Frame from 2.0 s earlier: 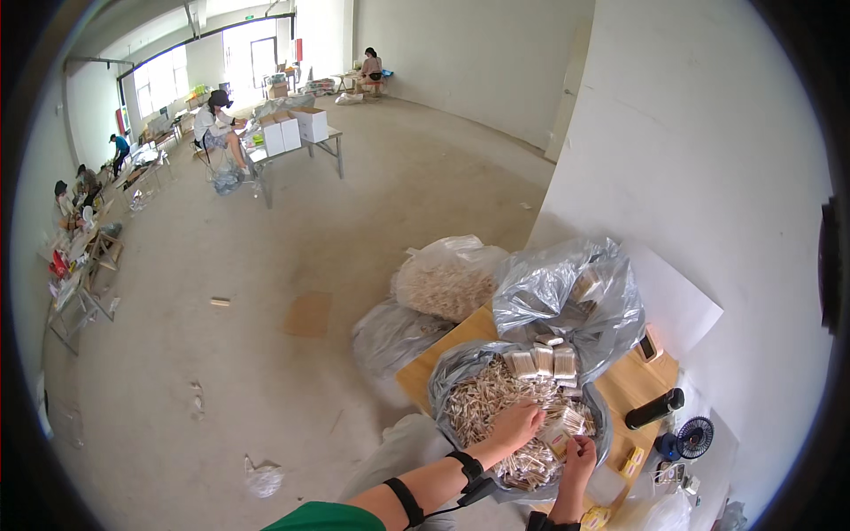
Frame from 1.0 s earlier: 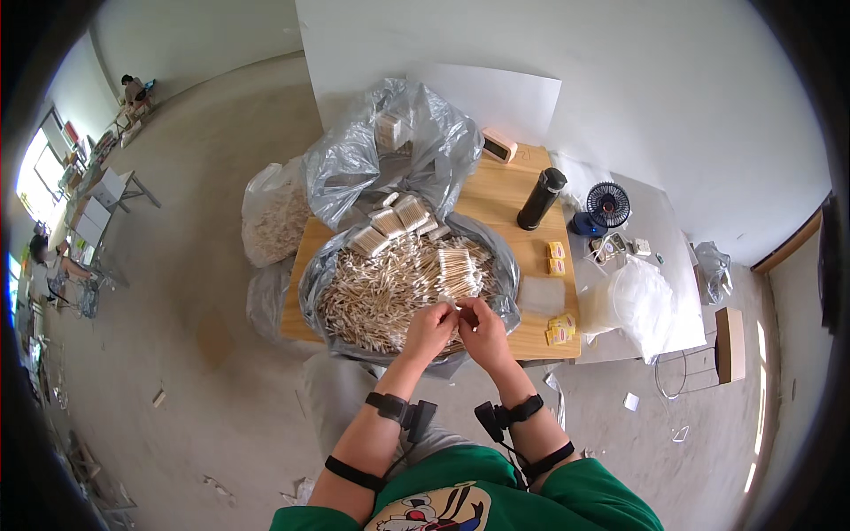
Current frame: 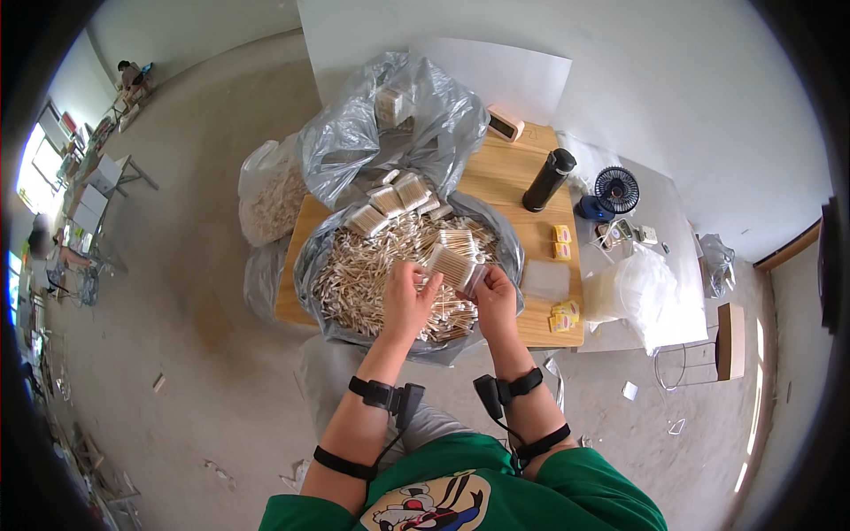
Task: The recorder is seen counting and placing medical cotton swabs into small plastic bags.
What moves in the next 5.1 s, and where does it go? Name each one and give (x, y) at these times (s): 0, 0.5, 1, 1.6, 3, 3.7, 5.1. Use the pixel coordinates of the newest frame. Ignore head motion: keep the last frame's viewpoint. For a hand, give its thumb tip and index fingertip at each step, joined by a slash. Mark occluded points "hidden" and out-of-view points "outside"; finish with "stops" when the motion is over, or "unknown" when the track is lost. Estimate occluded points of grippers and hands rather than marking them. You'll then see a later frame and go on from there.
small clear plastic swab bag: (454, 267) (438, 272) (437, 282) (431, 276) (442, 272) (373, 275) (404, 284)
bundle of cotton swabs: (453, 265) (445, 275) (436, 285) (429, 278) (435, 278) (437, 255) (463, 254)
left hand: (440, 278)/(424, 276) (440, 275)/(431, 268) (435, 268)/(432, 266) (426, 255)/(421, 262) (427, 254)/(420, 268) (357, 248)/(353, 266) (376, 260)/(384, 271)
right hand: (473, 277)/(468, 272) (451, 270)/(451, 260) (448, 260)/(451, 263) (440, 252)/(441, 252) (460, 257)/(455, 267) (456, 237)/(459, 245) (564, 314)/(567, 311)

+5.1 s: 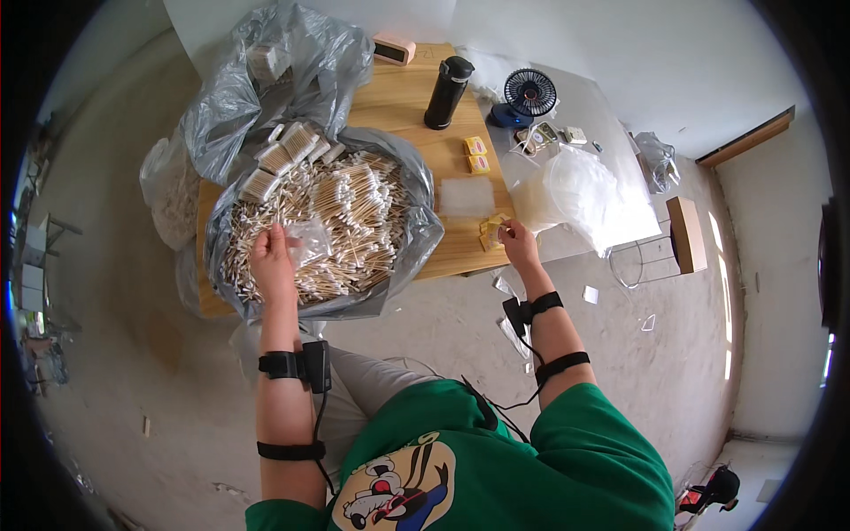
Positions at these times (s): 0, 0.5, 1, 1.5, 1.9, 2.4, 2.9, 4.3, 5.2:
small clear plastic swab bag: (308, 242) (387, 244) (461, 197) hidden hidden hidden hidden hidden hidden
small clear plastic swab bag: hidden hidden hidden hidden hidden hidden hidden (391, 208) (372, 192)
left hand: (272, 225)/(285, 234) (354, 217)/(365, 233) (370, 207)/(360, 181) (330, 248)/(319, 215) (341, 248)/(326, 217) (357, 242)/(337, 208) (343, 241)/(328, 211) (351, 248)/(334, 211) (335, 201)/(331, 199)
right hand: (496, 230)/(499, 226) (435, 236)/(439, 219) (487, 192)/(497, 179) (375, 158)/(376, 143) (285, 148)/(282, 130) (290, 148)/(298, 123) (294, 158)/(289, 135) (400, 207)/(403, 199) (386, 181)/(388, 183)

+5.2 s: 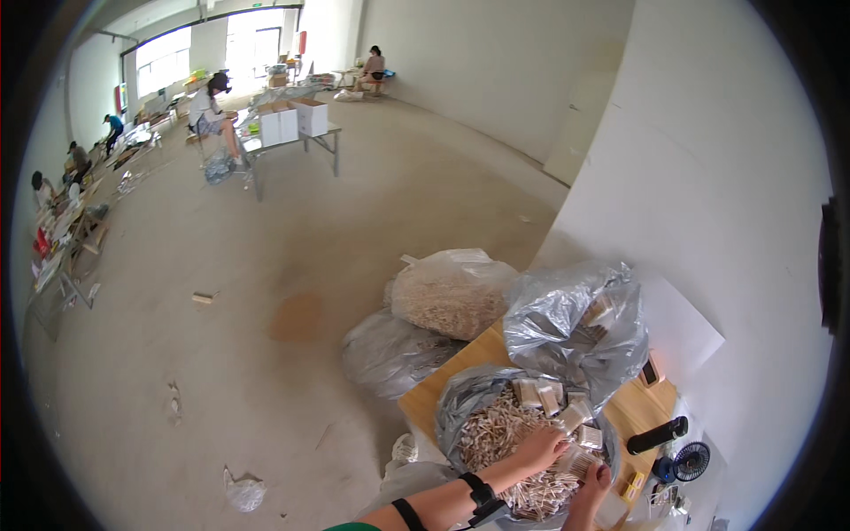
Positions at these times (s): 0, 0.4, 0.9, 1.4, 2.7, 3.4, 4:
small clear plastic swab bag: (579, 462) (576, 455) (567, 444) (569, 450) (580, 450) (571, 455) (560, 450)
yellow paper label: hidden hidden hidden hidden (580, 450) (568, 452) (559, 454)
left hand: (562, 448)/(558, 442) (565, 445)/(562, 452) (567, 447)/(561, 452) (566, 458)/(561, 456) (572, 449)/(572, 440) (572, 447)/(569, 445) (560, 422)/(552, 430)
right hand: (594, 464)/(592, 465) (590, 450)/(594, 444) (568, 458)/(576, 447) (572, 462)/(579, 454) (588, 467)/(593, 460) (591, 449)/(588, 449) (585, 442)/(583, 439)

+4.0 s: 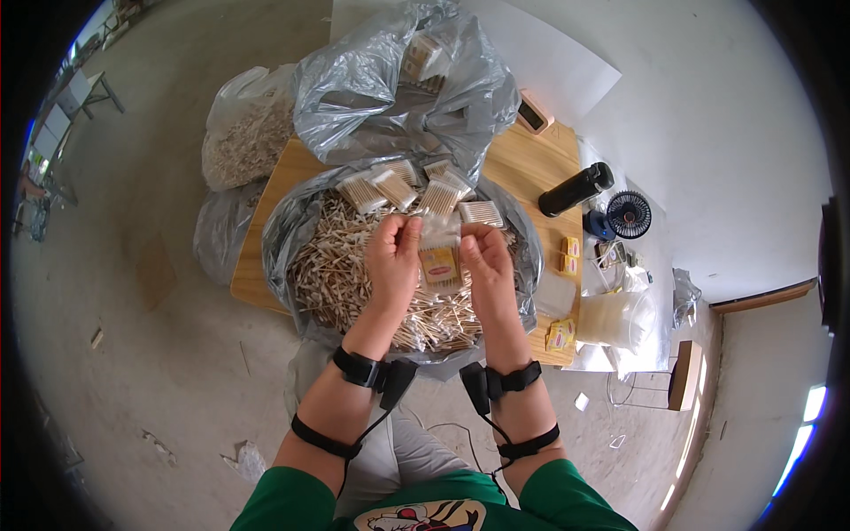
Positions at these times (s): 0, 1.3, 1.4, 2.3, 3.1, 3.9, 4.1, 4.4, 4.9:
small clear plastic swab bag: (440, 259) (453, 267) (448, 258) (376, 217) (427, 253) (547, 290) (540, 290) hidden hidden
yellow paper label: (440, 267) (456, 269) (453, 262) (416, 239) (555, 327) (552, 334) hidden hidden hidden
left hand: (419, 221)/(415, 235) (441, 239)/(424, 252) (432, 234)/(416, 249) (357, 205)/(348, 216) (402, 222)/(400, 234) (443, 239)/(442, 246) (435, 235)/(432, 238) (425, 231)/(422, 233) (430, 235)/(422, 229)
right hand: (469, 236)/(466, 232) (482, 247)/(467, 258) (497, 243)/(481, 253) (429, 241)/(440, 234) (555, 336)/(557, 330) (570, 296)/(584, 287) (553, 290)/(574, 273) (526, 291)/(539, 271) (525, 289)/(539, 270)

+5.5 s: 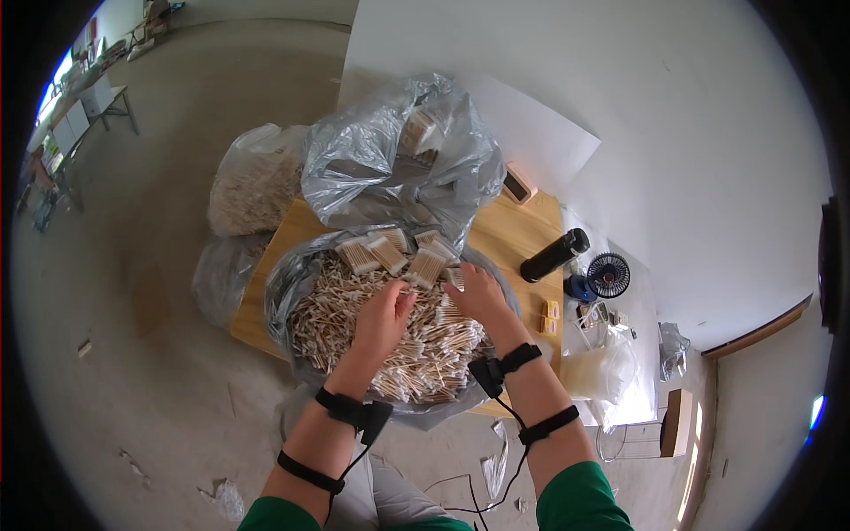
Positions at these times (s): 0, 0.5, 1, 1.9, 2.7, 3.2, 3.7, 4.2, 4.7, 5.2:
small clear plastic swab bag: (456, 277) (472, 278) (455, 348) (477, 368) (477, 368) (476, 371) (468, 334) (451, 339) (451, 337) (437, 324)
bundle of cotton swabs: hidden hidden hidden hidden hidden hidden (463, 330) (454, 335) (445, 341) (433, 323)
left hand: (412, 297)/(404, 288) (418, 303)/(415, 297) (440, 350)/(439, 358) (479, 371)/(466, 369) (469, 374)/(464, 368) (472, 380)/(463, 377) (441, 330)/(426, 327) (451, 336)/(440, 325) (442, 313)/(442, 311) (420, 291)/(423, 292)
right hand: (452, 285)/(463, 269) (482, 279)/(485, 268) (463, 339)/(469, 331) (475, 372)/(481, 360) (474, 369)/(480, 358) (483, 369)/(481, 360) (475, 350)/(483, 331) (461, 330)/(460, 322) (465, 316)/(469, 321) (439, 340)/(436, 333)

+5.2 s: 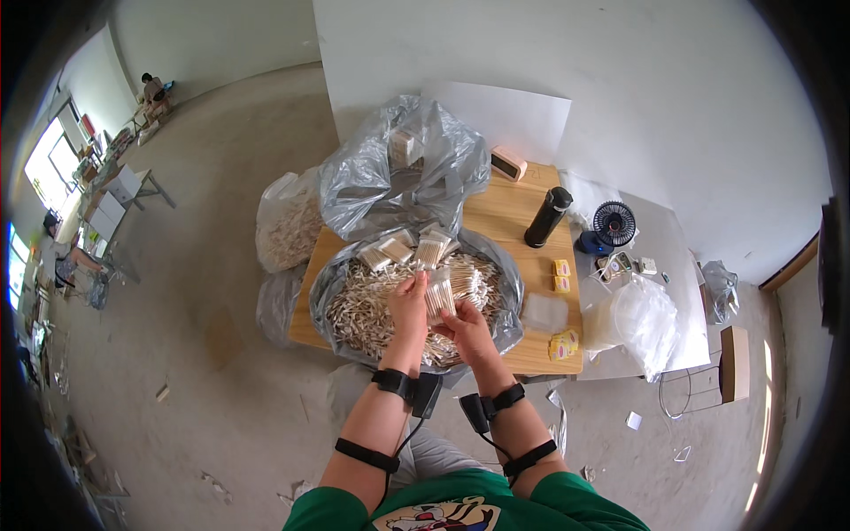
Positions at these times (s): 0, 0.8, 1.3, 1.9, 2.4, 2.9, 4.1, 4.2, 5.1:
small clear plastic swab bag: (440, 296) (443, 317) (442, 323) (431, 310) (403, 300) (384, 290) (445, 327) (456, 327) (545, 310)
bundle of cotton swabs: (440, 297) (442, 318) (444, 323) (450, 310) (457, 288) stops
left hand: (421, 273)/(428, 274) (432, 294)/(421, 311) (428, 300)/(423, 309) (409, 291)/(406, 301) (383, 278)/(377, 286) (374, 266)/(364, 269) (423, 306)/(422, 309) (429, 308)/(429, 311) (411, 296)/(412, 296)
right hand: (446, 310)/(445, 305) (461, 309)/(456, 316) (450, 307)/(451, 310) (467, 290)/(463, 303) (466, 283)/(474, 281) (402, 315)/(407, 292) (568, 350)/(563, 346) (564, 350)/(560, 345) (564, 315)/(576, 304)

